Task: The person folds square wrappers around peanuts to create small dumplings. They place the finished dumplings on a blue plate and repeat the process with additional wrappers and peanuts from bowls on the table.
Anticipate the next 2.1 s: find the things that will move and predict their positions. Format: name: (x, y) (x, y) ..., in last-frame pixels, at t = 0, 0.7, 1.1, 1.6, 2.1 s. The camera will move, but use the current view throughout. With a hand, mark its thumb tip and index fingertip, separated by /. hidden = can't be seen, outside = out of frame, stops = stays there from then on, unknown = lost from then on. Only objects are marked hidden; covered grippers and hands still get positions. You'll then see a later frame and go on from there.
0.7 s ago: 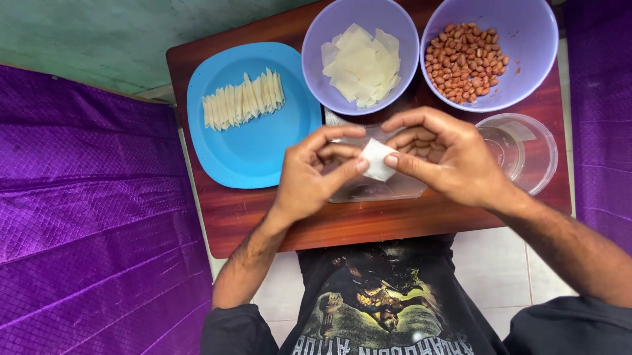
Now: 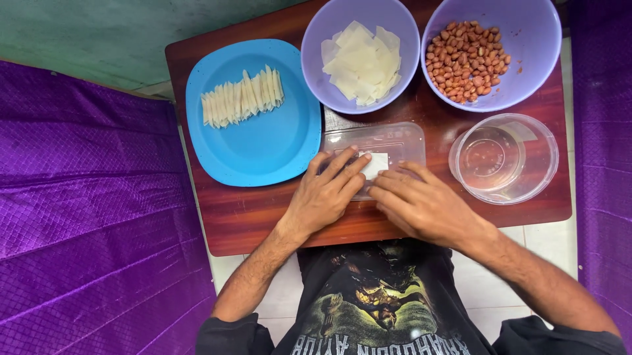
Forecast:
left hand: (356, 178)/(360, 179) (353, 184)/(368, 174) (349, 173)/(368, 159) (349, 187)/(364, 174) (347, 191)/(354, 185)
right hand: (376, 199)/(368, 187) (374, 206)/(372, 195) (371, 199)/(371, 181) (364, 204)/(371, 183) (367, 202)/(378, 173)

